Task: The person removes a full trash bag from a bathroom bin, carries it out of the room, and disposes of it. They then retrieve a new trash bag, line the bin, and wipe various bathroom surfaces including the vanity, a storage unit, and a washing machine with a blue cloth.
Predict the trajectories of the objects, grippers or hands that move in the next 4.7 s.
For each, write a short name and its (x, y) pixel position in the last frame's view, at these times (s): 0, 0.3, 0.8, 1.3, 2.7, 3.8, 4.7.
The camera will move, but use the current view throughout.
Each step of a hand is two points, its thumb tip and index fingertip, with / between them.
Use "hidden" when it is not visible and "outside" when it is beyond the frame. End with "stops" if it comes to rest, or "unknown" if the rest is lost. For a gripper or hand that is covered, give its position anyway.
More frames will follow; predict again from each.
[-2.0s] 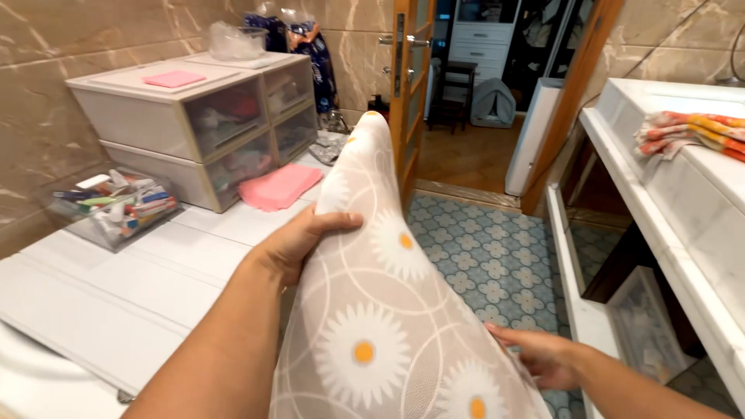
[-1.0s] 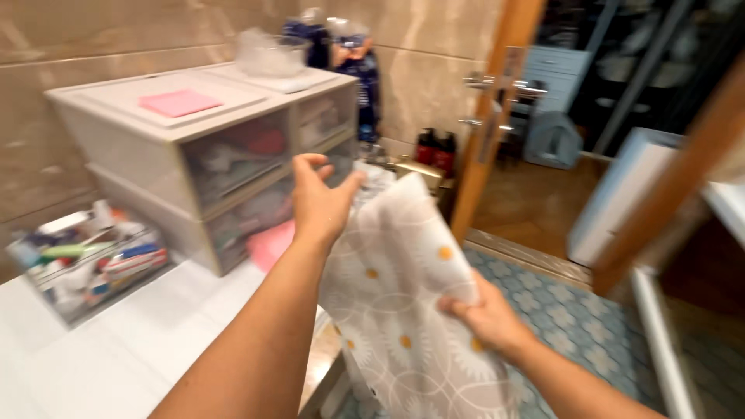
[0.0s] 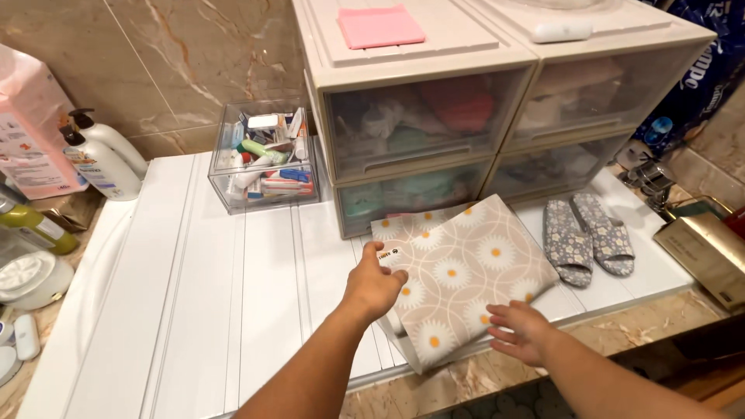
left hand: (403, 277)/(379, 248) (380, 283)/(353, 255) (222, 334)/(193, 300) (97, 394)/(78, 350) unknown
right hand: (490, 311)/(509, 303) (478, 307)/(490, 295) (335, 311)/(341, 292) (202, 347)/(219, 316) unknown

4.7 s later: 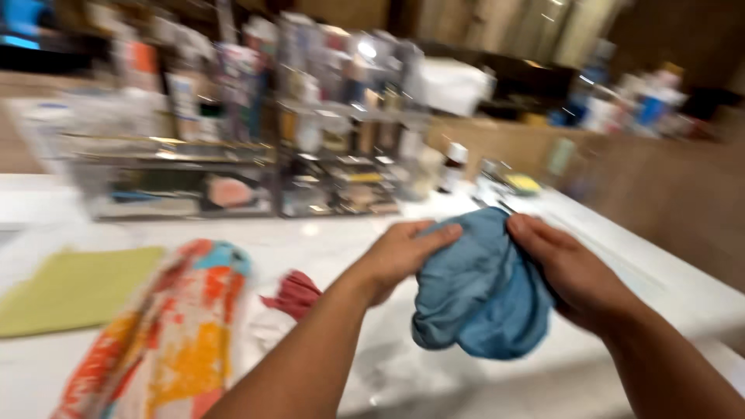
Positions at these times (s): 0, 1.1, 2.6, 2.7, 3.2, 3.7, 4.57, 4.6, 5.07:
blue cleaning cloth: (483, 285) (594, 384) hidden hidden hidden hidden hidden hidden hidden
left hand: (457, 219)/(444, 214) (631, 299)/(682, 349) unknown
right hand: (522, 216)/(499, 222) (721, 389)/(598, 369) unknown

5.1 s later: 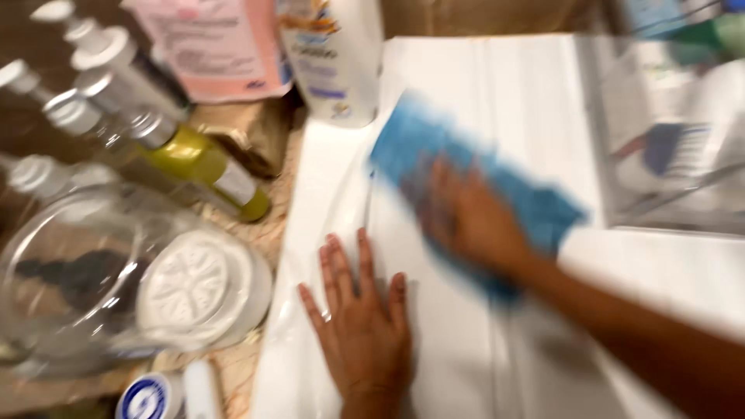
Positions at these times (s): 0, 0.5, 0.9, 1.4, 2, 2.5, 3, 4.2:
blue cleaning cloth: (477, 192) outside outside outside outside outside outside (390, 190)
left hand: (399, 275)/(357, 234) (632, 147)/(562, 103) (741, 66)/(655, 38) outside/(696, 12) outside/(695, 12) (673, 119)/(582, 97) (514, 337)/(458, 280) (319, 329)/(279, 283)
right hand: (437, 225)/(420, 193) outside outside outside outside outside (662, 403)/(669, 350) (319, 199)/(327, 157)

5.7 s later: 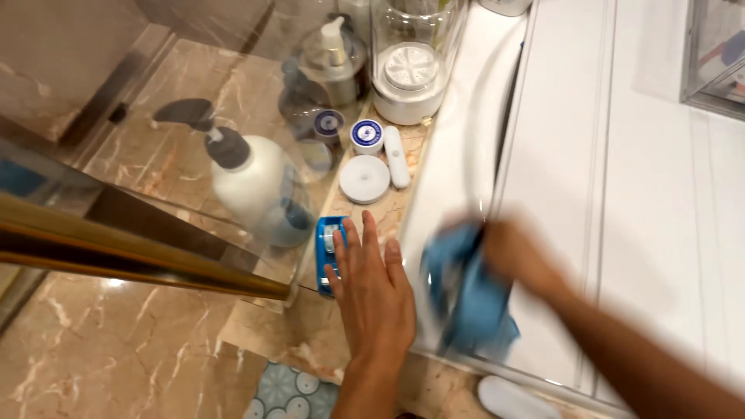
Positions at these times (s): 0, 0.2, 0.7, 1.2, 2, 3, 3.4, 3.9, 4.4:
blue cleaning cloth: (468, 291) (477, 171) (467, 245) (383, 204) (373, 141) (368, 349) (354, 212) (237, 332) (416, 212)
blue tape dispenser: (331, 254) (331, 254) (333, 259) (334, 255) (347, 227) (295, 323) (249, 357) (150, 407) (297, 356)
left hand: (392, 249)/(360, 219) (376, 265)/(326, 230) (362, 273)/(317, 255) (353, 270)/(314, 245) (366, 249)/(330, 225) (331, 346)/(274, 305) (289, 372)/(237, 354) outside/(131, 407) (321, 376)/(281, 342)
right hand: (483, 240)/(455, 230) (467, 175)/(451, 147) (476, 194)/(453, 183) (382, 193)/(364, 171) (390, 150)/(370, 124) (317, 352)/(310, 332) (362, 249)/(335, 215) (235, 357)/(220, 339) (389, 253)/(382, 207)

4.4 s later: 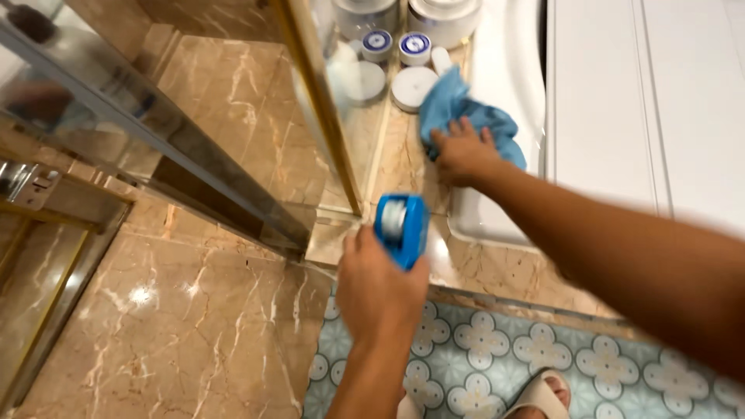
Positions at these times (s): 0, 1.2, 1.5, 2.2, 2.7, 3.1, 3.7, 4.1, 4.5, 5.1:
blue cleaning cloth: (468, 122) (513, 251) (467, 248) outside (601, 192) outside (608, 91) outside (728, 80) outside
blue tape dispenser: (400, 229) (410, 156) (410, 156) (410, 156) (410, 156) (410, 156) (410, 156) (410, 156) (410, 156) hidden
white oval case: (604, 272) (604, 272) (595, 251) (572, 198) (502, 162) (504, 161) (501, 171) (501, 171) (501, 171) hidden
left hand: (420, 252)/(376, 230) (495, 146)/(485, 107) (621, 272)/(644, 263) (576, 222)/(557, 169) (514, 180)/(482, 139) (520, 170)/(475, 134) (593, 140)/(555, 105) (711, 136)/(666, 101) outside/(726, 74) outside
right hand: (445, 168)/(432, 126) (524, 280)/(503, 253) (442, 308)/(445, 258) outside/(728, 302) (567, 207)/(564, 164) (739, 175)/outside (574, 97)/(578, 71) outside (678, 96)/(692, 59) outside

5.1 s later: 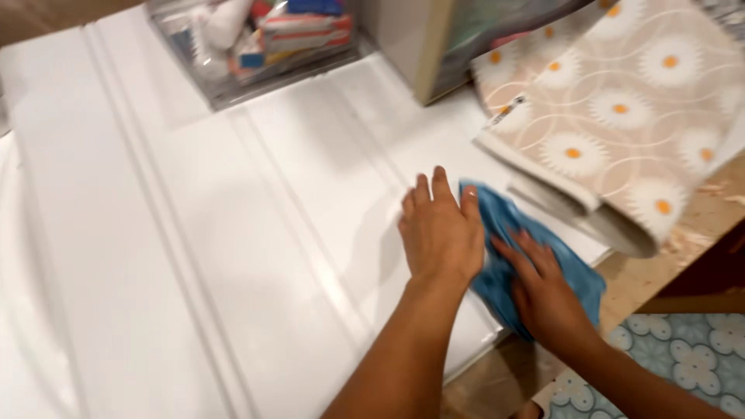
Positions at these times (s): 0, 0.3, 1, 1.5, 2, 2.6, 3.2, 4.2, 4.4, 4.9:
beige daisy-patterned laundry bag: (623, 111) (623, 111) (612, 95) (622, 98) (631, 91) outside outside outside outside hidden
blue cleaning cloth: (530, 262) (738, 315) (513, 154) (512, 124) (528, 166) outside outside outside outside outside
left hand: (468, 191)/(434, 170) (559, 169)/(520, 159) (588, 217)/(602, 238) (589, 202)/(600, 263) (579, 201)/(561, 234) outside outside unknown
right hand: (521, 282)/(500, 243) (727, 277)/(705, 266) (543, 149)/(524, 145) (554, 130)/(528, 124) (551, 168)/(520, 165) outside outside outside outside outside

